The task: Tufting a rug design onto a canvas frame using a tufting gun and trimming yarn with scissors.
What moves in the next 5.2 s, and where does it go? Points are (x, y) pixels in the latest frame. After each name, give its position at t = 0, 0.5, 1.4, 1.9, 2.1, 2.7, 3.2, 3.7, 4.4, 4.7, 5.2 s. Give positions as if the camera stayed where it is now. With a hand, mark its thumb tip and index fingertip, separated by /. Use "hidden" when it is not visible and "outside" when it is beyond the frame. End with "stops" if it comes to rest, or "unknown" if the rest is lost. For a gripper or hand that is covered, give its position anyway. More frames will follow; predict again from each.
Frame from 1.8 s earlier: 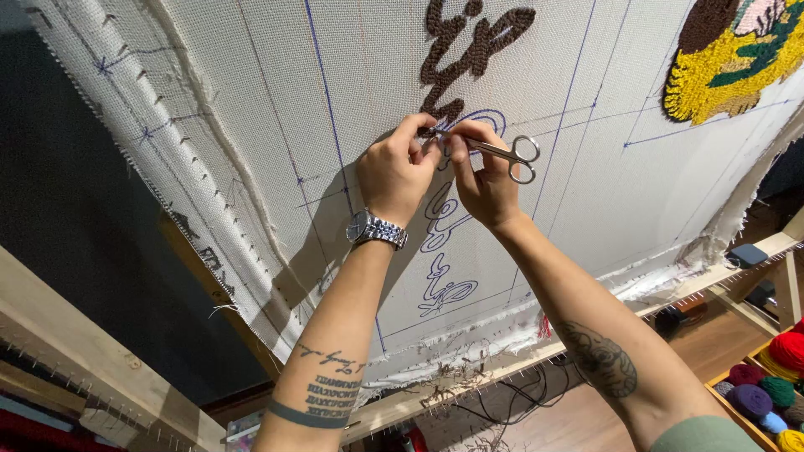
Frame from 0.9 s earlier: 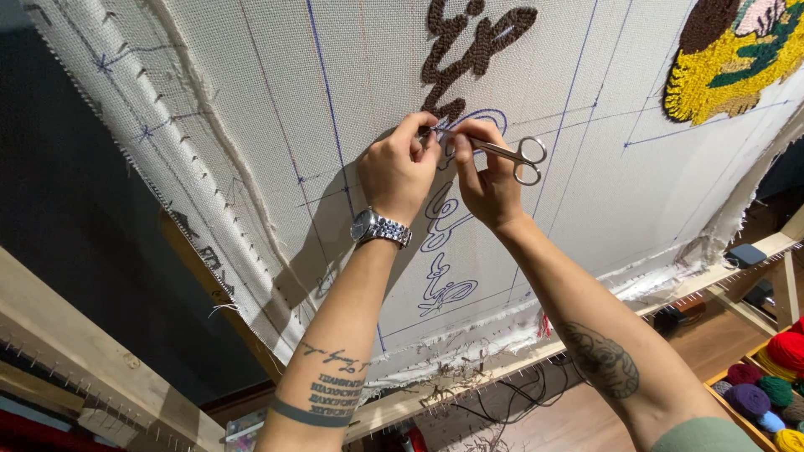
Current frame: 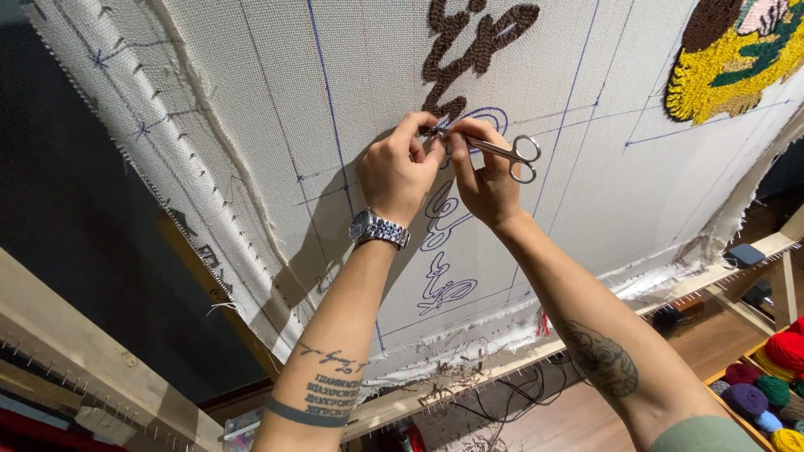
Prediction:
silver metal scissors: (496, 151) (500, 153) (523, 150) (507, 160) (504, 160) (501, 159) (503, 159) (506, 159) (500, 157) (504, 158) (515, 159)
left hand: (436, 144)/(433, 128) (433, 144)/(419, 143) (439, 165)/(436, 156) (442, 178)/(438, 144) (440, 178)/(439, 139) unknown
right hand: (454, 132)/(447, 128) (459, 136)/(451, 131) (486, 143)/(469, 147) (465, 143)/(458, 136) (464, 143)/(456, 135) (457, 139)/(449, 133) (464, 141)/(454, 135) (466, 141)/(456, 136) (463, 140)/(453, 134) (464, 141)/(454, 135) (476, 139)/(463, 136)

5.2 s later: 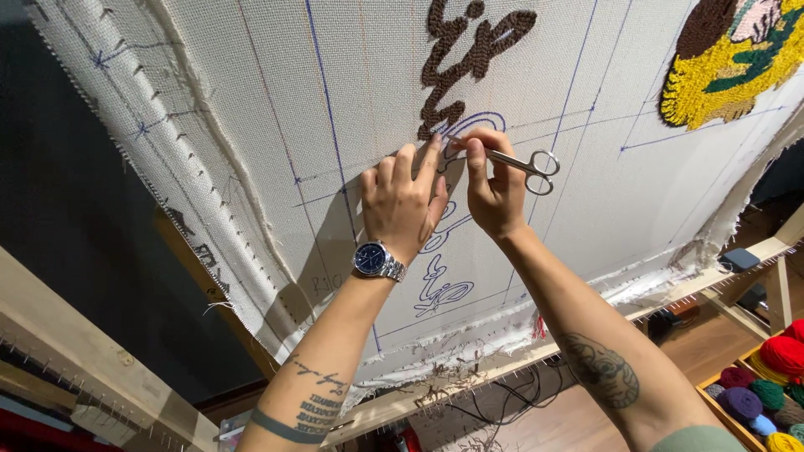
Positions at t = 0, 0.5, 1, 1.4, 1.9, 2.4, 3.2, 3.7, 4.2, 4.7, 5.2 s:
silver metal scissors: (513, 162) (508, 162) (510, 161) (449, 249) (396, 366) (386, 404) (383, 407) (383, 414) stops
left hand: (439, 177)/(440, 136) (442, 188)/(443, 146) (440, 191)/(440, 151) (425, 234)/(438, 239) (377, 373)/(376, 366) (361, 408)/(360, 404) (373, 425)/(364, 408) (350, 430)/(347, 421) (394, 433)/(408, 442) outside outside/(374, 448)
right hand: (474, 142)/(462, 138) (471, 146)/(462, 140) (472, 142)/(460, 138) (459, 247)/(453, 243) (458, 369)/(456, 354) (484, 412)/(485, 402) (509, 433)/(511, 424) (516, 450)/(518, 443) outside outside outside

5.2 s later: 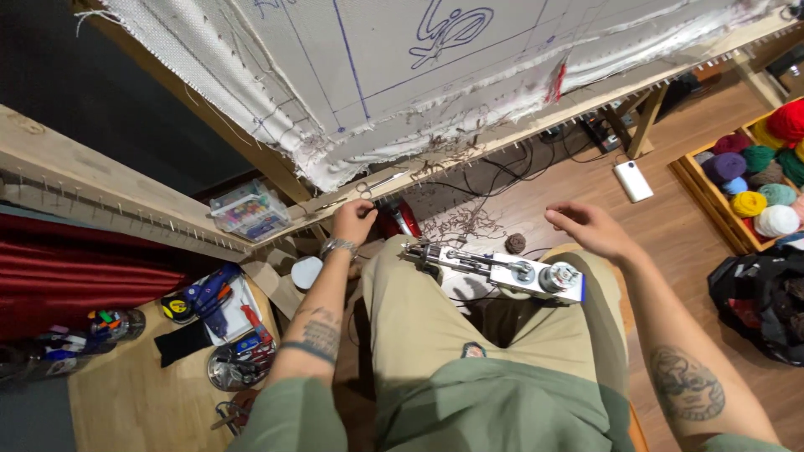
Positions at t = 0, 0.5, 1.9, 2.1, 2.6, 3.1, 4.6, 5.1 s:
silver metal scissors: (379, 182) (376, 181) (460, 267) (466, 258) (426, 243) (435, 237) (476, 237) (423, 308)
left hand: (375, 215)/(374, 207) (362, 197)/(365, 192) (405, 268)/(405, 252) (404, 264)/(403, 255) (390, 261)/(392, 256) (393, 259)/(395, 257) (394, 276)/(394, 262) (387, 269)/(388, 262)
right hand: (549, 214)/(546, 209) (504, 182)/(505, 173) (454, 308)/(453, 314) (450, 291)/(459, 303) (436, 256)/(437, 251) (448, 246)/(449, 245) (483, 262)/(478, 250) (424, 340)/(430, 351)

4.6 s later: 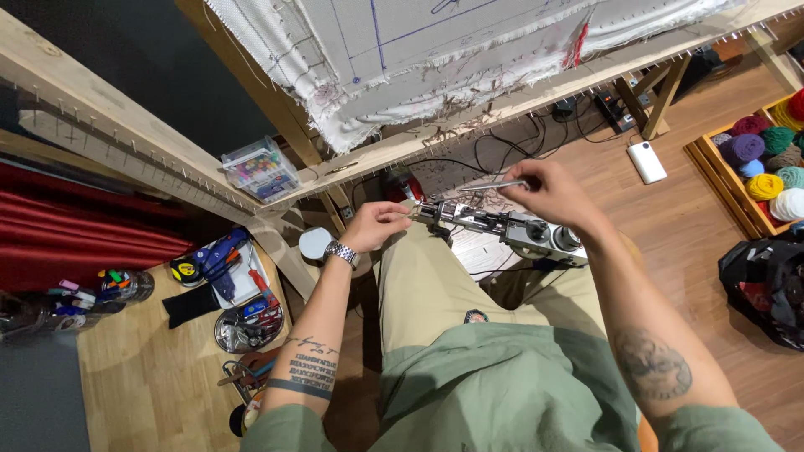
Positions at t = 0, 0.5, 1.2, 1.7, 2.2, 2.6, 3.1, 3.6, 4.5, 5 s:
silver metal scissors: (492, 186) (435, 258) (423, 245) (434, 248) (487, 108) (421, 113) (372, 128) (349, 125) (371, 144) (371, 144)
left hand: (407, 224)/(408, 211) (401, 215)/(402, 209) (399, 218)/(400, 211) (421, 149)/(422, 142) (436, 132)/(441, 126) (406, 127)/(402, 126) (363, 156)/(348, 145) (354, 167)/(341, 140) (434, 216)/(435, 192) (464, 226)/(452, 194)
right hand: (503, 198)/(497, 187) (439, 278)/(444, 291) (421, 265)/(434, 277) (436, 280)/(435, 277) (504, 147)/(503, 150) (453, 136)/(450, 133) (419, 140)/(417, 140) (394, 147)/(376, 136) (524, 142)/(516, 142) (589, 266)/(603, 221)

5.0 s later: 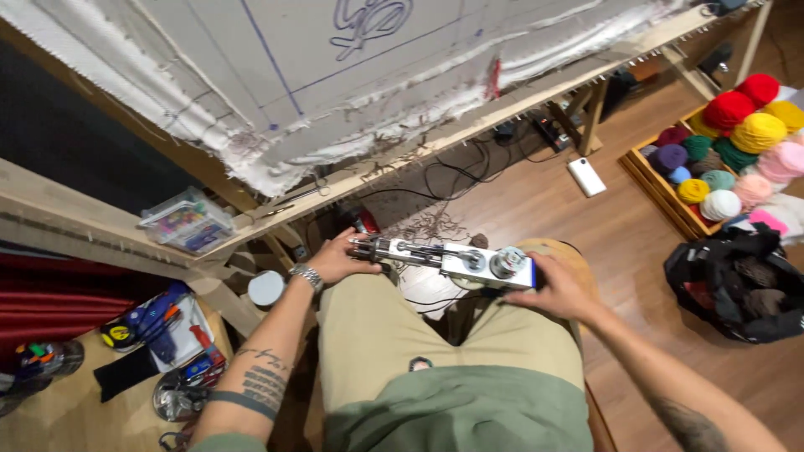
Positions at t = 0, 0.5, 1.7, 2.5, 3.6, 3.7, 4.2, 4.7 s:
silver and blue tufting gun: (450, 259) (425, 189) outside outside outside outside outside outside
brown yarn strand: hidden hidden (450, 75) outside outside outside outside outside
left hand: (383, 272)/(374, 239) (349, 201)/(354, 197) outside outside outside outside outside outside
right hand: (505, 303)/(517, 255) (513, 239)/(526, 182) outside/(749, 0) unknown

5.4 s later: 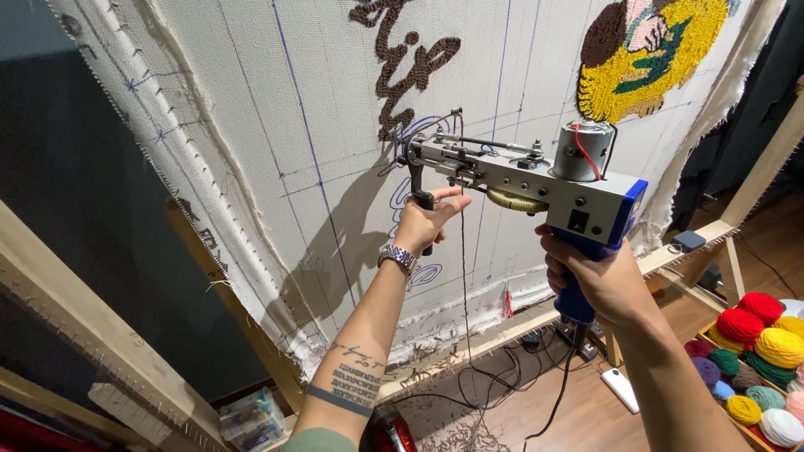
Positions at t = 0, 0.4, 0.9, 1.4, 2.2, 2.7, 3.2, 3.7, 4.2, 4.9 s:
silver and blue tufting gun: (531, 185) (529, 182) (505, 176) (481, 180) (479, 167) (512, 184) (549, 179) (537, 192) (524, 187) (486, 174)
brown yarn strand: (464, 257) (466, 258) (456, 254) (444, 249) (442, 240) (458, 258) (474, 259) (464, 272) (458, 271) (449, 258)
left hand: (467, 201)/(458, 194) (467, 199)/(458, 192) (459, 190)/(449, 187) (444, 186)/(436, 182) (441, 182)/(432, 174) (459, 200)/(460, 191) (477, 192)/(479, 191) (471, 218)/(469, 227) (462, 220)/(459, 216) (453, 198)/(448, 190)
right hand: (538, 243)/(544, 246) (536, 240)/(541, 243) (513, 236)/(524, 251) (484, 233)/(496, 245) (478, 218)/(490, 234) (517, 242)/(519, 242) (555, 250)/(548, 234) (549, 257)/(541, 241) (535, 254)/(530, 239) (493, 235)/(494, 235)

